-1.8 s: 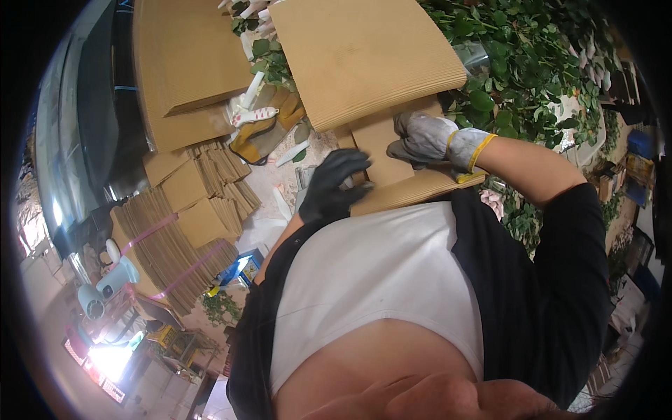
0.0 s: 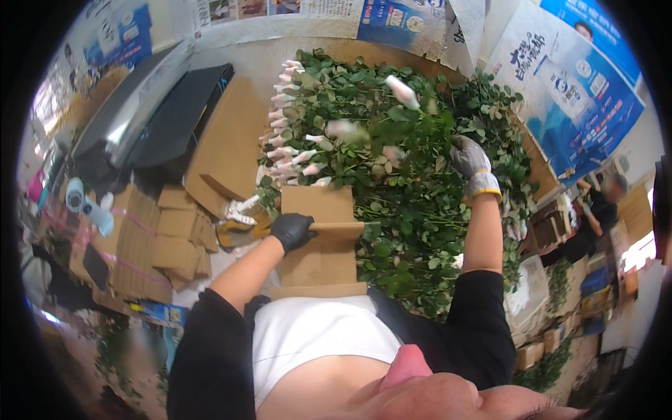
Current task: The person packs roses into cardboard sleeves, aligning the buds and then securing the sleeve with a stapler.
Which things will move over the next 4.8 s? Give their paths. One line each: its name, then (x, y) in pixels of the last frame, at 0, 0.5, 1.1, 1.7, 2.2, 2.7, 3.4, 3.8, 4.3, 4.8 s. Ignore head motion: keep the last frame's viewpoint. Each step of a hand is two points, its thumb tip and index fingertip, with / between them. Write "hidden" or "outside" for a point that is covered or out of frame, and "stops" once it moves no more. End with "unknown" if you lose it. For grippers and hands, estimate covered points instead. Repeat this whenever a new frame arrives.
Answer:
pink rose: (430, 149) (364, 212) (364, 212) (364, 212) (364, 212) (364, 212) (364, 212) (363, 163) hidden hidden
pink rose: hidden hidden hidden (441, 140) (361, 261) (350, 276) (336, 280) (338, 281) (344, 282) (346, 279)
pink rose: hidden hidden hidden hidden hidden (388, 214) (350, 277) (354, 278) (356, 276) (353, 272)
left hand: (315, 237)/(309, 228) (299, 270)/(301, 268) (297, 279)/(298, 276) (300, 284)/(301, 280) (280, 246)/(296, 262) (298, 288)/(306, 278) (293, 291)/(302, 279) (296, 292)/(306, 281) (296, 290)/(303, 279) (300, 284)/(305, 266)
right hand: (447, 147)/(449, 142) (394, 194)/(396, 183) (413, 201)/(413, 191) (450, 164)/(455, 158) (392, 270)/(390, 267) (394, 226)/(393, 216) (382, 241)/(376, 230) (382, 168)/(374, 161) (391, 209)/(387, 201) (511, 186)/(513, 184)

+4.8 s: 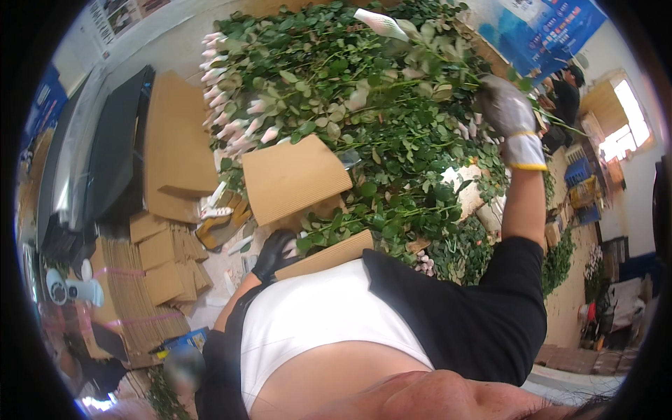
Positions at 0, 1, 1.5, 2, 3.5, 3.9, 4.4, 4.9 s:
large corrugated cardboard sleeve: (302, 197) (317, 191) (289, 186) (302, 192) (302, 192) (302, 192) (292, 196) (301, 196)
pink rose: (346, 233) (323, 238) (323, 238) (323, 238) (332, 237) (339, 234) (337, 239) (345, 237)
pink rose: (349, 222) (339, 223) (341, 220) (335, 222) (341, 234) (346, 228) (341, 235) (347, 233)
pink rose: (467, 68) (347, 203) (328, 208) (346, 201) (335, 215) (349, 216) stops
left hand: (302, 253)/(299, 233) (300, 245)/(298, 235) (297, 243)/(298, 233) (299, 245)/(301, 233) (301, 247)/(301, 229) (297, 237)/(296, 218) (298, 240)/(297, 219) (301, 243)/(296, 223)
right hand: (490, 94)/(491, 91) (338, 216)/(343, 202) (305, 188)/(284, 163) (326, 223)/(320, 207) (312, 219)/(295, 208) (372, 209)/(370, 206) (320, 198)/(305, 177) (354, 143)/(348, 136)

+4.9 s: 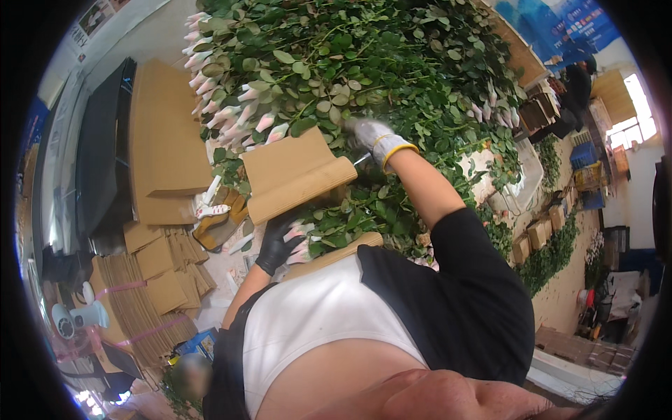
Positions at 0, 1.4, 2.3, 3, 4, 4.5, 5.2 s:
pink rose: (351, 236) (342, 235) (347, 236) hidden (319, 245) stops
pink rose: (352, 225) (345, 226) (348, 219) hidden (332, 225) (338, 229) (338, 229)
pink rose: (352, 213) (343, 215) (347, 208) hidden (321, 212) (326, 216) (331, 217)
pink rose: hidden (340, 119) (478, 87) (357, 210) (370, 214) (369, 217) (371, 223)
white mesh bud sleeves: hidden hidden hidden hidden (293, 236) (233, 259) hidden
white mesh bud sleeve: hidden hidden (349, 24) (285, 233) (311, 242) (315, 239) (245, 269)
left hand: (303, 238)/(296, 217) (302, 240)/(293, 222) (298, 233)/(289, 211) (300, 228)/(296, 211) (264, 231)/(264, 227) (295, 262)/(292, 254) (254, 273)/(246, 251)
right hand: (356, 128)/(349, 120) (349, 125)/(349, 123) (503, 124)/(501, 107) (319, 233)/(309, 230) (321, 244)/(305, 229) (325, 244)/(301, 228) (327, 242)/(311, 230)

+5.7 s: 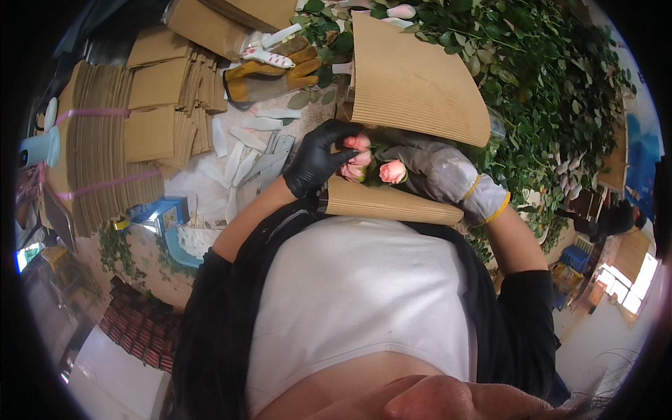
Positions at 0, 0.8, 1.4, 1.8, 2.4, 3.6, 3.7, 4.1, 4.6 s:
pink rose: (410, 166) (397, 167) (403, 174) hidden hidden (404, 164) (396, 166) hidden hidden
pink rose: (407, 150) (402, 152) (456, 182) (437, 182) (547, 204) (421, 152) (409, 151) (401, 159) (398, 159)
pink rose: (439, 181) (463, 194) (496, 74) stops
left hand: (355, 154)/(359, 134) (363, 162)/(369, 139) (373, 171)/(384, 138) (365, 160)/(373, 149) (356, 149)/(372, 130) (348, 154)/(354, 119) (350, 156)/(356, 124) (360, 175)/(359, 158) (352, 164)/(363, 138)
right hand: (409, 168)/(384, 147) (436, 183)/(427, 170) (424, 173)/(433, 165) (409, 179)/(420, 173) (648, 215)/(645, 197) (521, 198)/(514, 183) (459, 191)/(448, 166) (379, 168)/(376, 161) (387, 184)/(381, 181)

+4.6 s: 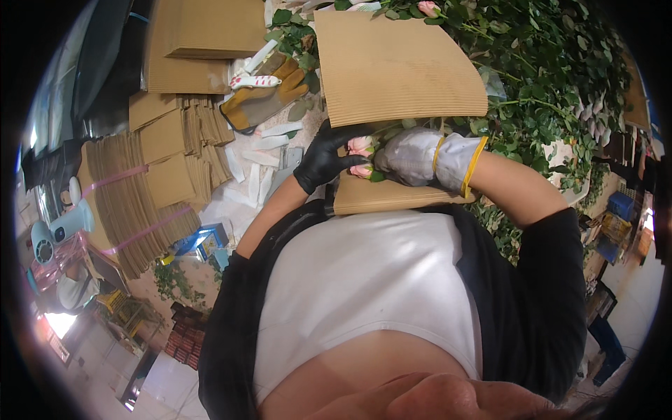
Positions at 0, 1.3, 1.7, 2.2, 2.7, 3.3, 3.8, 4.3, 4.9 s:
pink rose: (407, 174) (420, 168) (420, 167) (425, 170) (420, 164) (420, 169) (420, 169) hidden hidden
pink rose: (407, 145) (437, 146) (434, 146) (437, 148) hidden hidden hidden hidden hidden
pink rose: (479, 29) (498, 44) (472, 30) stops
pink rose: hidden hidden outside outside (450, 158) (469, 143) (418, 134) (419, 137) (423, 133)
white mesh bud sleeve: hidden hidden outside hidden (371, 144) (380, 144) (381, 154) (378, 149) (375, 143)
left hand: (364, 160)/(367, 132) (358, 162)/(362, 128) (363, 154)/(368, 134) (371, 161)/(378, 134) (367, 152)/(371, 133) (365, 139)/(368, 146) stops
right hand: (401, 172)/(396, 170) (499, 47)/(502, 41) (507, 11)/outside unknown

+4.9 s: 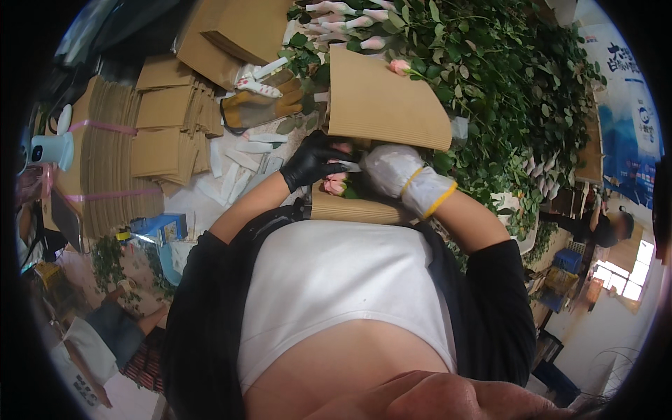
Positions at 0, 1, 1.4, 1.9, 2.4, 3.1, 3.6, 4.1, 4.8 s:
large corrugated cardboard sleeve: (385, 126) (385, 126) (385, 126) (385, 126) (389, 115) (375, 162) (365, 168) (366, 158) (369, 158)
small cardboard insert: hidden hidden hidden hidden hidden hidden hidden (370, 114) (407, 200)
pink rose: (448, 89) (430, 189) (395, 150) (392, 148) (395, 143) hidden hidden hidden hidden
left hand: (339, 165)/(348, 159) (338, 148)/(343, 145) (339, 164)/(348, 151) (337, 160)/(350, 145) (306, 148)/(298, 119) (316, 190)/(330, 185) (325, 206)/(334, 194) (315, 203)/(325, 186) (311, 214)/(325, 194)
right hand: (376, 176)/(379, 171) (406, 173)/(393, 160) (387, 156)/(361, 136) (399, 164)/(372, 141) (523, 61)/(495, 47) (364, 179)/(346, 161) (219, 142)/(213, 135) (395, 107)/(365, 80) (420, 185)/(399, 165)

